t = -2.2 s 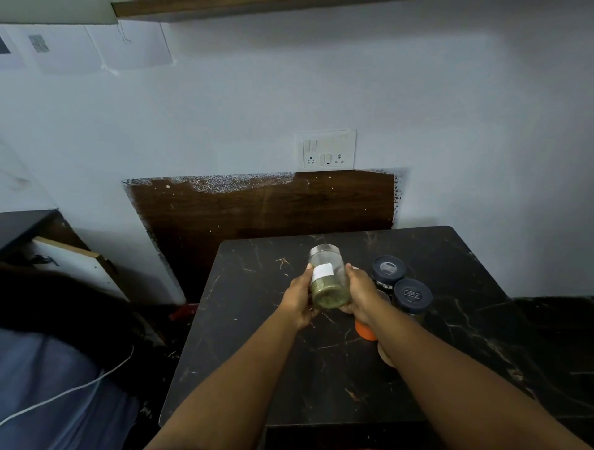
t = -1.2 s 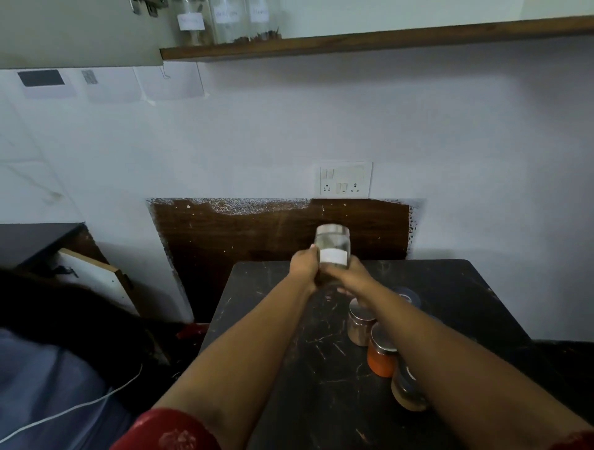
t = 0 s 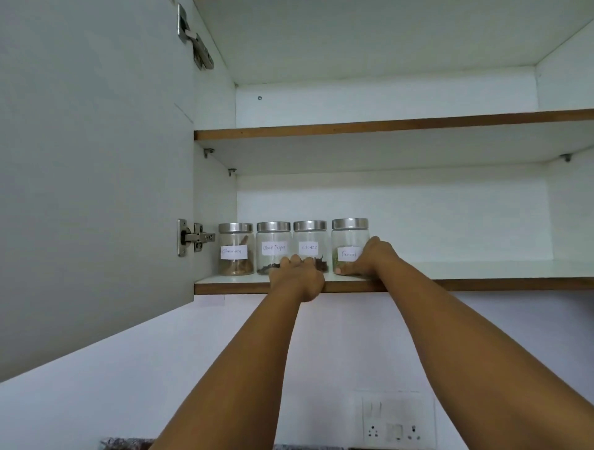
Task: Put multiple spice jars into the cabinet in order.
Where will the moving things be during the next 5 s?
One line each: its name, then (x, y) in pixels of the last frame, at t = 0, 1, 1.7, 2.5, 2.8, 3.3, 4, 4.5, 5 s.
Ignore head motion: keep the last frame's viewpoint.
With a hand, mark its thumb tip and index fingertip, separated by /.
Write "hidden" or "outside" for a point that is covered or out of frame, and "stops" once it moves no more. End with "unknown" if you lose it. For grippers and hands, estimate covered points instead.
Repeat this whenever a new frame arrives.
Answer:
left hand: (313, 271)/(307, 264) (316, 267)/(312, 265) (320, 265)/(313, 267) outside outside outside outside outside outside
right hand: (334, 269)/(367, 250) (338, 271)/(373, 251) (347, 264)/(379, 233) outside outside outside outside outside outside

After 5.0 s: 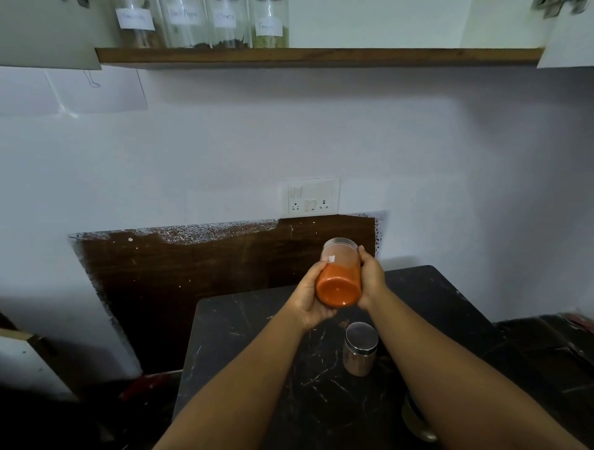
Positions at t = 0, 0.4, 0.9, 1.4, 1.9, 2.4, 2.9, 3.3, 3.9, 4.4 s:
steel-lidded jar of red chilli powder: (340, 273) (335, 269) (327, 265) (327, 267) (315, 220) outside (326, 14) (318, 20) (313, 21) (312, 19)
left hand: (329, 260)/(336, 272) (316, 256)/(330, 263) (302, 253)/(311, 257) (306, 258)/(312, 260) (296, 220)/(309, 221) outside (279, 33)/(270, 35) (279, 33)/(268, 32) stops
right hand: (358, 247)/(345, 258) (353, 253)/(345, 261) (343, 254)/(335, 258) (345, 253)/(335, 261) (298, 241)/(333, 208) (318, 31)/outside (306, 43)/(341, 8) (303, 50)/(343, 13) (301, 50)/(332, 33) (301, 47)/(333, 31)

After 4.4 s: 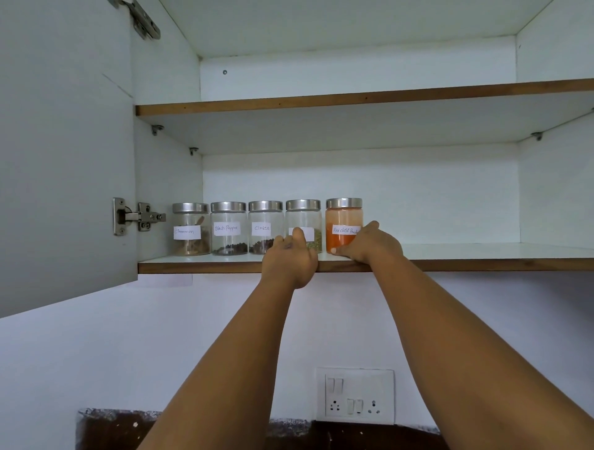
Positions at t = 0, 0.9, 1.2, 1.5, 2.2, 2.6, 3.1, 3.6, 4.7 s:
left hand: (308, 243)/(298, 237) outside outside outside outside outside unknown
right hand: (331, 250)/(366, 233) outside outside outside unknown

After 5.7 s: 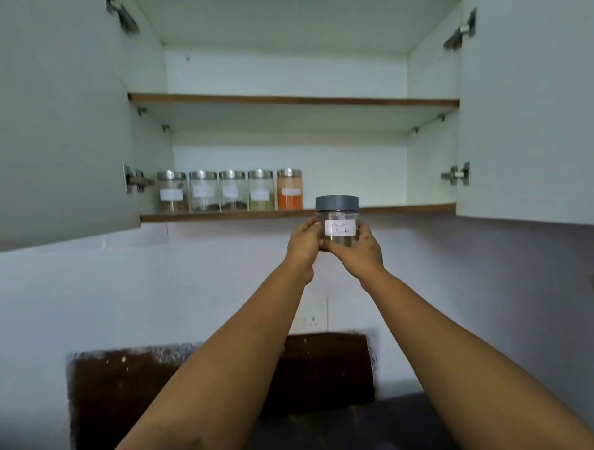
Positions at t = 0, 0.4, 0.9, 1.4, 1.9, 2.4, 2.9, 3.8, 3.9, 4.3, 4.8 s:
grey-lidded jar of coriander powder: (338, 222) (326, 169) (318, 194) stops
steel-lidded jar of brown powder: outside outside outside outside outside outside outside outside outside (320, 440) (319, 433)
left hand: (320, 228)/(325, 221) (304, 175)/(301, 164) (290, 207)/(282, 210) (291, 207)/(281, 209) (290, 207)/(281, 208) (304, 231)/(284, 208) (311, 407)/(299, 397) outside outside (305, 445)/outside (309, 414)/(313, 423)
right hand: (320, 240)/(349, 220) (310, 185)/(334, 172) (306, 206)/(329, 198) (307, 204)/(330, 201) (307, 203)/(333, 198) (317, 218)/(338, 202) (333, 408)/(338, 399) (333, 426)/(336, 431) (332, 418)/(332, 423) (332, 411)/(324, 419) (337, 423)/(321, 427)

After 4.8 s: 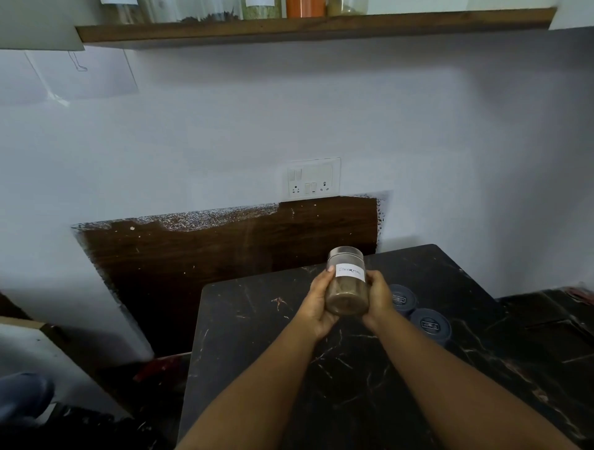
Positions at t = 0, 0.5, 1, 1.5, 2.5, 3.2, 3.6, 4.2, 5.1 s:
steel-lidded jar of brown powder: (346, 281) (333, 270) (345, 248) outside outside stops
grey-lidded jar of garam masala: (430, 330) (430, 330) (430, 330) (430, 330) (430, 330) (430, 330) (430, 330) (430, 330) (418, 293)
left hand: (339, 267)/(338, 273) (316, 264)/(333, 271) (329, 239)/(334, 248) outside (347, 4)/outside (348, 2)/(335, 2) outside/(336, 4) (391, 182)/(369, 162) (387, 286)/(403, 295)
right hand: (363, 272)/(346, 276) (320, 300)/(337, 263) (331, 271)/(354, 247) (398, 36)/outside (378, 16)/(404, 7) (376, 16)/(405, 3) (378, 5)/outside (396, 222)/(421, 185) (424, 277)/(429, 287)

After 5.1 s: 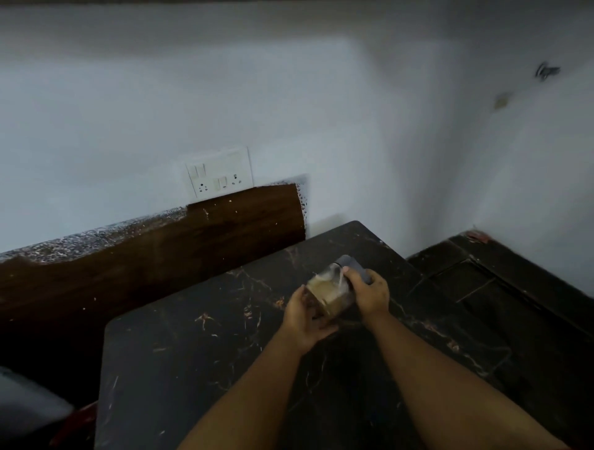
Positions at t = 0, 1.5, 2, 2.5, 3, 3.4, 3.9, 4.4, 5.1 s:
grey-lidded jar of garam masala: (337, 288) (325, 167) outside outside outside outside outside hidden hidden
grey-lidded jar of dark spice: (328, 299) (328, 299) hidden hidden hidden hidden hidden hidden (295, 281)
left hand: (308, 285)/(326, 289) (298, 172)/(296, 163) outside outside outside outside (314, 97)/(284, 58) (296, 279)/(266, 257) (268, 286)/(270, 298)
right hand: (342, 268)/(350, 276) (304, 192)/(339, 157) outside outside outside outside (315, 98)/(333, 75) (297, 305)/(308, 267) (307, 269)/(313, 273)

